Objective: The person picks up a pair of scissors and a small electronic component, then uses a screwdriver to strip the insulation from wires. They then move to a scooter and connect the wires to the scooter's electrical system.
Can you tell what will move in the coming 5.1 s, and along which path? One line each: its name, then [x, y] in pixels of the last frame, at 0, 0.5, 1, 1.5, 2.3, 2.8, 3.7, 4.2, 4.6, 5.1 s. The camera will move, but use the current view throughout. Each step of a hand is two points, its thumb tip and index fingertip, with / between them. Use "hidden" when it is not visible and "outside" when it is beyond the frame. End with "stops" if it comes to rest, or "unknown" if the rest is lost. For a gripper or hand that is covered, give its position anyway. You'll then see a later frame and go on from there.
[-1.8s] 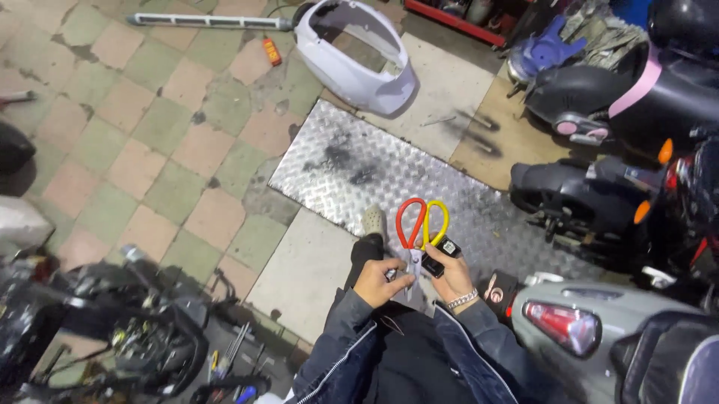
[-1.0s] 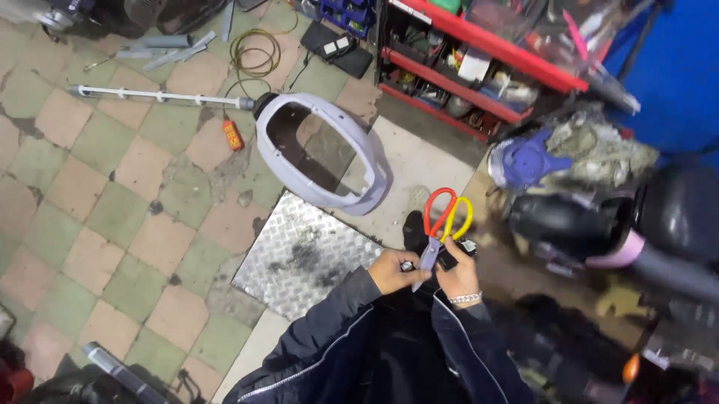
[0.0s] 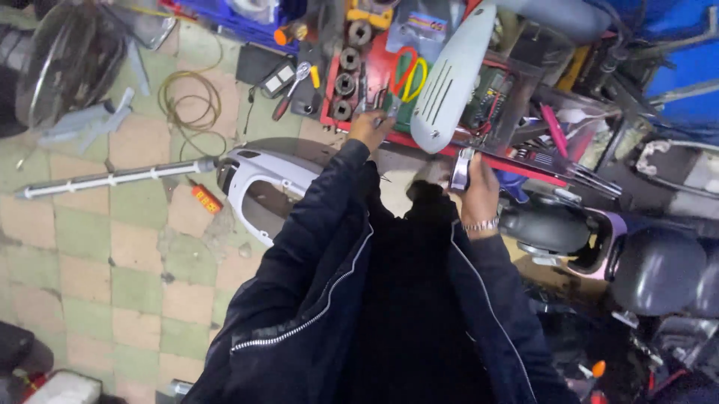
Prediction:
small black electronic module: [462, 169] [477, 128] hidden hidden hidden hidden hidden hidden hidden hidden
wires with white plastic connector: [379, 120] [326, 137] hidden hidden [328, 136] [358, 134] [374, 123] [396, 107] [333, 142] [332, 144]
thin metal rod with bent end: hidden hidden hidden hidden hidden [418, 137] [427, 128] [444, 122] [453, 118] [448, 125]
left hand: [394, 120]/[388, 120] [343, 132]/[344, 126] [315, 53]/[315, 48] [312, 49]/[306, 46] [348, 130]/[343, 120] [345, 56]/[372, 71] [336, 43]/[369, 60] [397, 81]/[406, 81] [341, 151]/[338, 147] [328, 134]/[333, 136]
right hand: [476, 156]/[464, 155] [480, 124]/[491, 118] [489, 131]/[497, 125] [496, 142]/[502, 136] [346, 137]/[350, 131] [378, 132]/[381, 131] [380, 133]/[398, 123] [402, 118]/[418, 114] [459, 107]/[442, 95] [430, 120]/[423, 116]

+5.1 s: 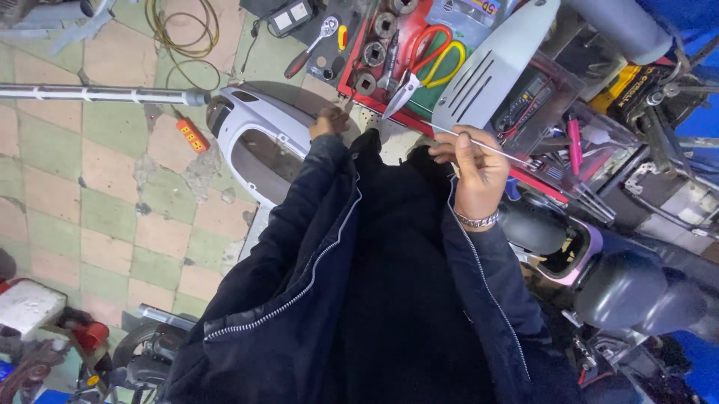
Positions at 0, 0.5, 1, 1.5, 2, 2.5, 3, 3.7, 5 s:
wires with white plastic connector: [340, 114] [331, 108] [369, 146] [385, 175] [376, 169] [368, 161] [378, 163] [386, 157] [380, 146]
thin metal rod with bent end: [481, 145] [462, 143] [480, 178] [482, 221] [462, 227] [453, 194] [450, 223] [449, 191] [431, 195]
left hand: [338, 103]/[343, 105] [329, 109]/[324, 103] [391, 156]/[382, 136] [394, 183]/[398, 164] [367, 173]/[380, 159] [357, 165]/[378, 149] [378, 156]/[389, 148] [371, 167]/[391, 152] [372, 127]/[379, 121]
right hand: [464, 136]/[456, 128] [446, 136]/[439, 132] [451, 169]/[443, 165] [448, 202]/[443, 194] [408, 195]/[417, 193] [421, 175]/[422, 172] [404, 190]/[404, 184] [431, 175]/[430, 174] [413, 157]/[407, 159]

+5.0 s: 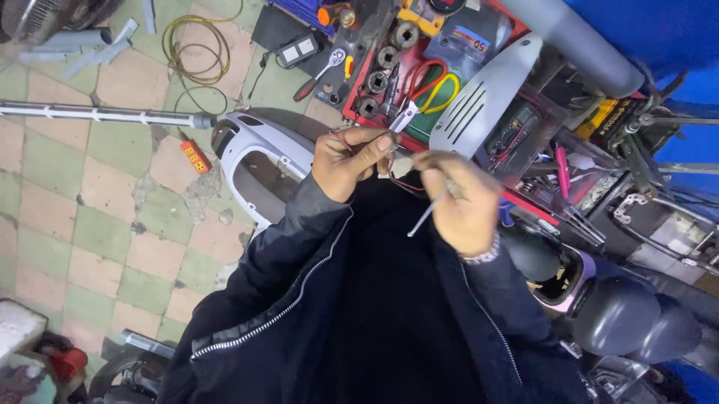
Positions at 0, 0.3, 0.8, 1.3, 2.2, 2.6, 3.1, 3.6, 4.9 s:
wires with white plastic connector: [393, 157] [400, 163] [359, 153] [430, 134] [466, 170] [469, 170] [470, 174] stops
thin metal rod with bent end: [440, 200] [420, 191] [457, 198] [495, 200] [489, 205] [501, 202] [502, 205] [504, 208] [504, 211]
left hand: [387, 139]/[392, 134] [404, 149]/[403, 144] [372, 118]/[366, 114] [468, 137]/[468, 129] [468, 167]/[476, 165] [468, 168]/[475, 167] [469, 169]/[476, 170] [469, 171]/[475, 175] [467, 176]/[472, 177]
right hand: [424, 165]/[418, 167] [390, 170]/[398, 168] [442, 169]/[432, 174] [484, 168]/[482, 167] [469, 178]/[472, 183] [471, 177]/[476, 187] [470, 180]/[472, 189] stops

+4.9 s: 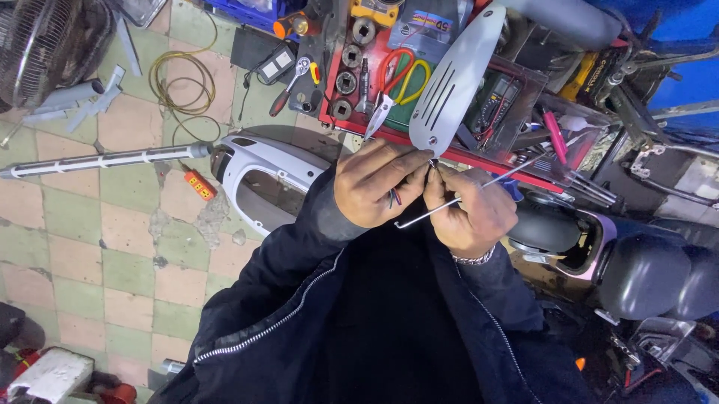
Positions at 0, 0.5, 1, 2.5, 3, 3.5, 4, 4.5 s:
wires with white plastic connector: [433, 162] [433, 163] [376, 152] [398, 136] [398, 146] [401, 148] [399, 143] [404, 148]
thin metal rod with bent end: [474, 190] [476, 190] [467, 187] [457, 181] [460, 180] [504, 180] [455, 174] [460, 173]
left hand: [425, 161]/[430, 161] [422, 159]/[432, 164] [362, 123]/[404, 115] [399, 144]/[399, 122] [388, 132]/[401, 132] [391, 130]/[404, 131] [396, 136]/[395, 118] [401, 143]/[400, 125]
right hand: [432, 167]/[438, 175] [435, 166]/[442, 177] [433, 163]/[439, 168] [424, 157]/[432, 153] [417, 163]/[433, 158] [467, 144]/[472, 145] [412, 153]/[425, 159] [412, 152]/[423, 160]

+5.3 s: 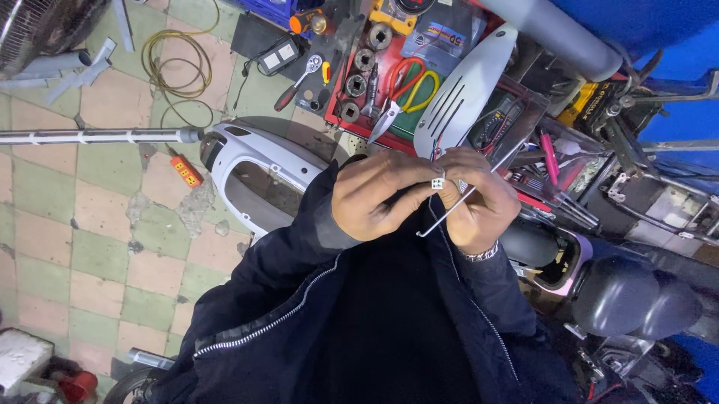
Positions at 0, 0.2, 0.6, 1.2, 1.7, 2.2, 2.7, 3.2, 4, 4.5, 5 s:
wires with white plastic connector: [437, 183] [436, 185] [439, 190] [436, 194] [424, 202] [393, 155] [401, 164] [402, 162] [416, 168] [419, 171] [423, 190]
thin metal rod with bent end: [472, 190] [476, 191] [481, 198] [480, 204] [473, 210] [480, 216] [462, 211] [456, 209] [463, 206] [476, 210] [477, 225]
left hand: [438, 185]/[440, 172] [436, 186]/[439, 176] [436, 189]/[443, 181] [435, 195]/[439, 189] [424, 202]/[420, 198] [394, 163]/[388, 137] [398, 161]/[398, 143] [399, 160]/[399, 142] [413, 164]/[410, 147] [421, 183]/[407, 146] [423, 199]/[412, 176]
right hand: [436, 175]/[442, 172] [436, 176]/[447, 179] [433, 182]/[457, 202] [431, 190]/[454, 211] [424, 194]/[440, 216] [437, 184]/[463, 227] [416, 182]/[448, 225] [414, 181]/[445, 220] [421, 174]/[452, 216] [425, 180]/[461, 223] [426, 192]/[460, 236]

